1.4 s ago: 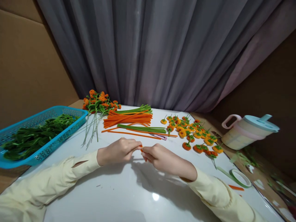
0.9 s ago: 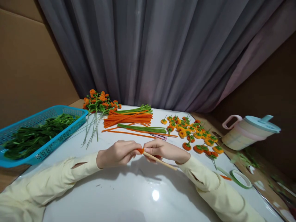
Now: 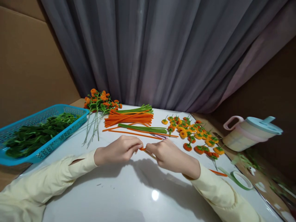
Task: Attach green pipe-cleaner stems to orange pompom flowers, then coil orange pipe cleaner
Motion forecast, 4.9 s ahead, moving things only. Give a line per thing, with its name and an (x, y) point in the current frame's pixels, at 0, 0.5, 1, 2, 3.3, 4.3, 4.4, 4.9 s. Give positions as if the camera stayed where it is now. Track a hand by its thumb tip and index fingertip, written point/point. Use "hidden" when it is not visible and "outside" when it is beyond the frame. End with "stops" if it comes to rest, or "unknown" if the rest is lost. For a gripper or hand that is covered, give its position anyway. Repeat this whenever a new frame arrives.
wooden stick: (151, 154) (163, 160) (151, 139) (159, 148) (158, 151) (154, 148) (154, 148) (157, 155)
orange pipe cleaner: (143, 149) (150, 156) (149, 157) (146, 154) (156, 163) (155, 164) (155, 164) (145, 156)
left hand: (138, 145)/(140, 151) (141, 144)/(147, 145) (136, 140)/(141, 140) (143, 144)/(139, 154) (143, 147)/(147, 147) (142, 148)/(141, 146) (142, 148)/(141, 146) (142, 144)/(144, 148)
right hand: (155, 154)/(152, 158) (144, 147)/(145, 155) (140, 143)/(136, 153) (143, 158)/(148, 169) (147, 151)/(149, 161) (143, 156)/(143, 167) (143, 156)/(143, 166) (141, 157)/(143, 169)

